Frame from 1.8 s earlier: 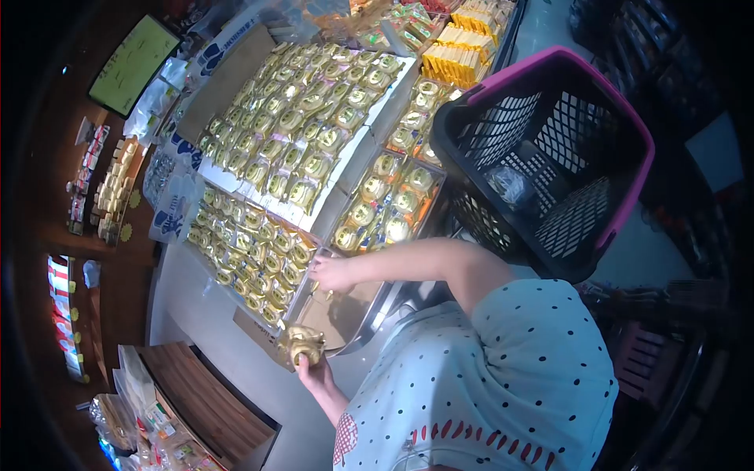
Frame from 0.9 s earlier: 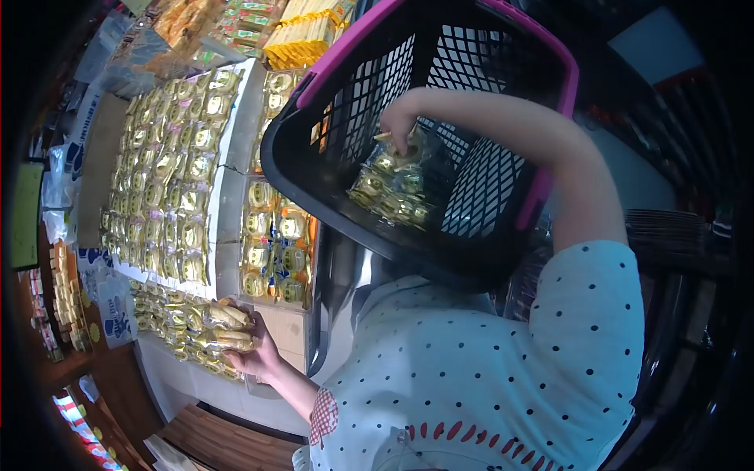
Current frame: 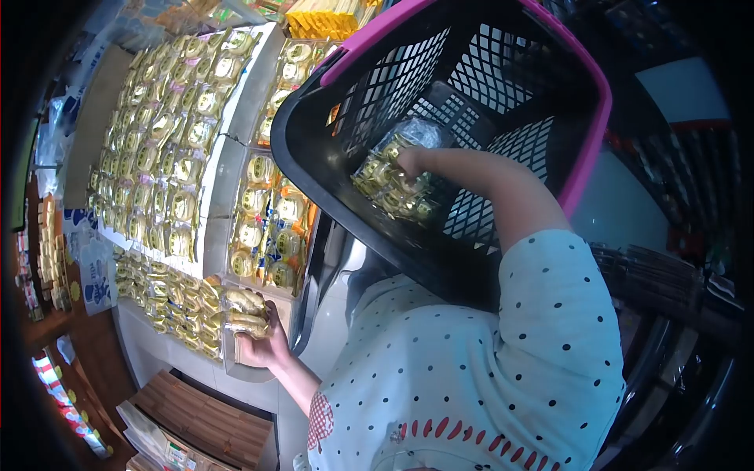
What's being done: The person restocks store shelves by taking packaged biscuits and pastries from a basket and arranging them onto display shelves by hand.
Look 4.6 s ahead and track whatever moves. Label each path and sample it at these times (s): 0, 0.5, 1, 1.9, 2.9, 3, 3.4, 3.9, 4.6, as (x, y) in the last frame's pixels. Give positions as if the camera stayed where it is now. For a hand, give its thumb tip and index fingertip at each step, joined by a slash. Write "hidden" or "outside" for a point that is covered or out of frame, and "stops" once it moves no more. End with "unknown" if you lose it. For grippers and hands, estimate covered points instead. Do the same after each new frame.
bunch of gold-wrapped pastries: (244, 313) (255, 301) (334, 289) (381, 173) hidden hidden hidden hidden hidden
left hand: (238, 335)/(231, 305) (253, 334)/(237, 294) (390, 305)/(254, 234) (256, 303)/(237, 288) (228, 357)/(224, 350) (226, 363)/(223, 357) (220, 377)/(214, 377) (238, 369)/(231, 369) (246, 377)/(239, 375)
right hand: (410, 188)/(403, 171) (382, 127)/(380, 106) (371, 320)/(328, 265) (380, 188)/(388, 174) (372, 105)/(389, 87) (368, 106)/(387, 85) (229, 336)/(222, 324) (254, 299)/(245, 287) (234, 292)/(226, 273)

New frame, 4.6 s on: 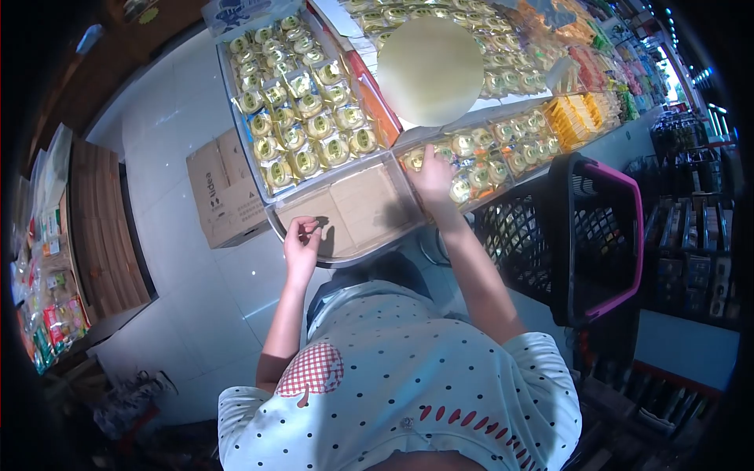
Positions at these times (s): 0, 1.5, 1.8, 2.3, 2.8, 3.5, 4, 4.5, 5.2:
gold-wrapped round pastry: (416, 160) (328, 231) (348, 225) (349, 235) (350, 240) (366, 241) hidden hidden (391, 229)
gold-wrapped round pastry: hidden (446, 154) (411, 185) (353, 222) (347, 233) (358, 232) hidden hidden (378, 233)
gold-wrapped round pastry: (433, 201) (433, 201) (433, 201) (433, 201) (439, 196) (389, 215) (377, 229) (376, 232) (361, 239)
left hand: (317, 230)/(313, 222) (321, 229)/(323, 217) (342, 222)/(342, 210) (349, 224)/(353, 214) (340, 228)/(348, 218) (361, 227)/(359, 214) (371, 237)/(378, 219) (352, 234)/(390, 218) (342, 234)/(387, 219)
right hand: (411, 169)/(428, 153) (437, 156)/(458, 143) (396, 195)/(418, 170) (369, 240)/(378, 211) (426, 205)/(438, 188) (390, 226)/(413, 193) (377, 247)/(403, 199) (383, 252)/(404, 203) (449, 198)/(471, 183)

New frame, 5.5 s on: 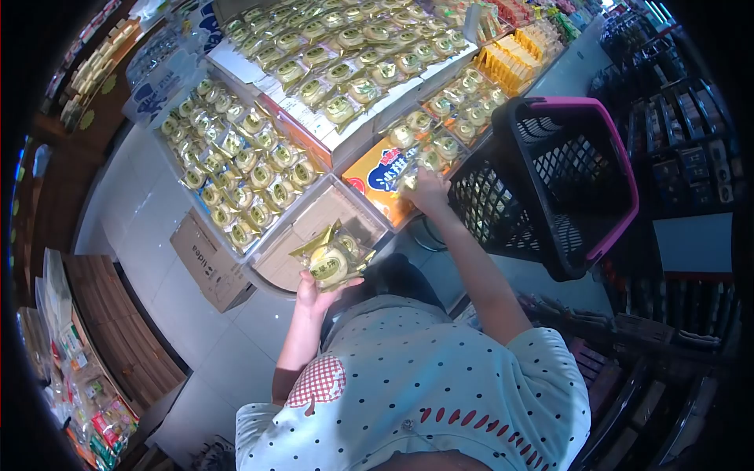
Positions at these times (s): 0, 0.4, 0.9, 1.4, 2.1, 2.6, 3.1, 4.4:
gold-wrapped round pastry: (348, 248) (369, 234) (465, 193) (469, 176) (454, 182) hidden hidden (485, 159)
gold-wrapped round pastry: (337, 257) (357, 240) (451, 195) (458, 178) (444, 186) hidden hidden (478, 174)
gold-wrapped round pastry: (326, 266) (346, 249) (442, 196) (453, 178) (438, 187) (519, 172) (580, 157) hidden
gold-wrapped round pastry: (412, 181) (415, 181) (601, 166) (500, 201) (491, 204) hidden hidden hidden
left hand: (300, 272)/(340, 242) (319, 250)/(361, 226) (421, 183)/(452, 177) (429, 165)/(460, 164) (414, 176)/(440, 170) (458, 166)/(482, 163) (517, 150)/(516, 154) (476, 159)/(461, 153)
right hand: (402, 192)/(421, 171) (409, 195)/(424, 172) (595, 172)/(606, 162) (511, 225)/(506, 219) (495, 214)/(493, 209) (558, 184)/(552, 157) (579, 179)/(577, 159) (535, 145)/(539, 149)

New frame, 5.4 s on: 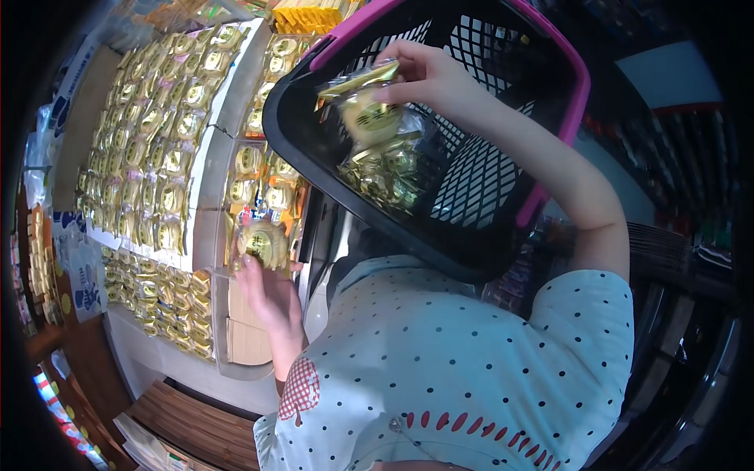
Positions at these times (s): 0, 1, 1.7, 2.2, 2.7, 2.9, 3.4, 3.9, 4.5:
gold-wrapped round pastry: (263, 245) (264, 254) (312, 260) (378, 90) (377, 149) (374, 152) hidden hidden hidden
gold-wrapped round pastry: hidden hidden hidden hidden hidden hidden (372, 129) (278, 257) (234, 225)
left hand: (245, 259)/(250, 236) (257, 266)/(251, 249) (333, 289)/(277, 236) (234, 269)/(224, 253) (245, 256)/(242, 247) (246, 256)/(241, 247) (276, 240)/(259, 222) (302, 281)/(259, 244) (227, 223)/(225, 228)
right hand: (377, 98)/(375, 79) (385, 133)/(381, 115) (333, 278)/(311, 239) (381, 81)/(386, 74) (381, 150)/(380, 138) (372, 149)/(369, 135) (374, 126)/(373, 105) (283, 280)/(261, 236) (301, 186)/(285, 159)

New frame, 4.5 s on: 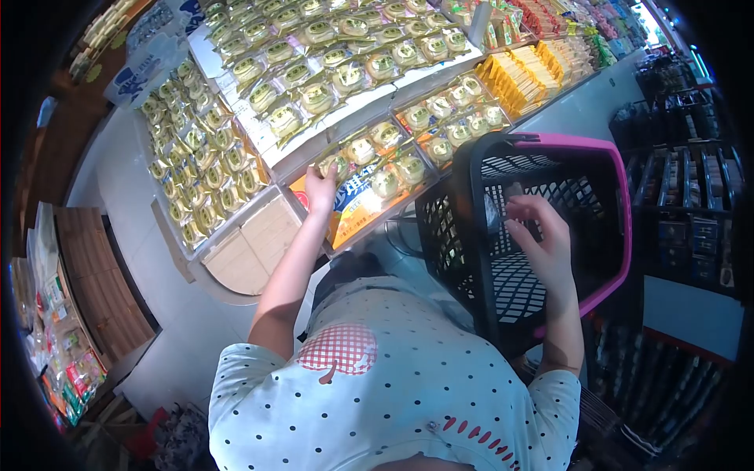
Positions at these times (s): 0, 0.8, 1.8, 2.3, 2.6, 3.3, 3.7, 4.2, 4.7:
gold-wrapped round pastry: hidden (478, 219) (490, 268) (324, 204) (348, 205) (360, 204) stops
gold-wrapped round pastry: hidden hidden hidden hidden hidden hidden hidden (478, 223) (525, 251)
left hand: (335, 163)/(323, 162) (339, 198)/(331, 189) (468, 283)/(495, 232) (327, 200)/(313, 189) (345, 200)/(330, 198) (338, 219)/(330, 212) (367, 203)/(363, 199) (428, 193)/(427, 186) (507, 268)/(533, 209)
right hand: (509, 226)/(514, 203) (479, 224)/(487, 213) (516, 279)/(534, 262) (365, 220)/(376, 179) (317, 231)/(316, 193) (548, 179)/(552, 178) (478, 225)/(481, 218) (480, 230)/(485, 220) (556, 268)/(572, 245)

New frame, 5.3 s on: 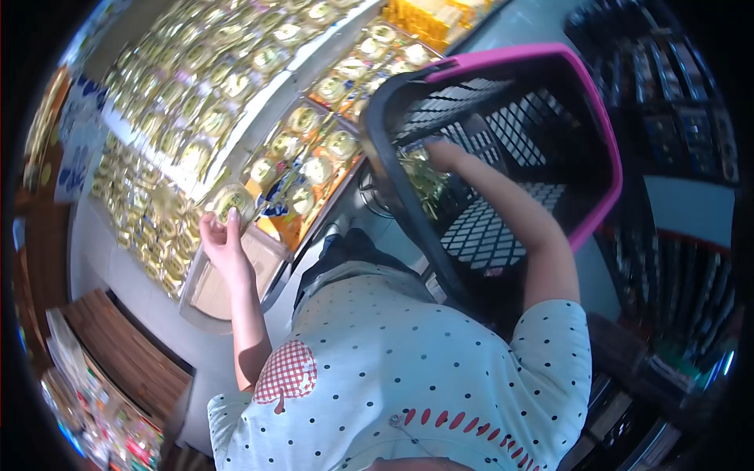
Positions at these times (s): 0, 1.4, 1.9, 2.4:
gold-wrapped round pastry: hidden (353, 183) (266, 253) (269, 234)
left hand: (230, 212)/(218, 211) (240, 211)/(225, 207) (278, 261)/(267, 251) (271, 235)/(252, 237)
right hand: (429, 161)/(429, 153) (362, 187)/(370, 153) (268, 249)/(271, 220) (271, 242)/(268, 217)

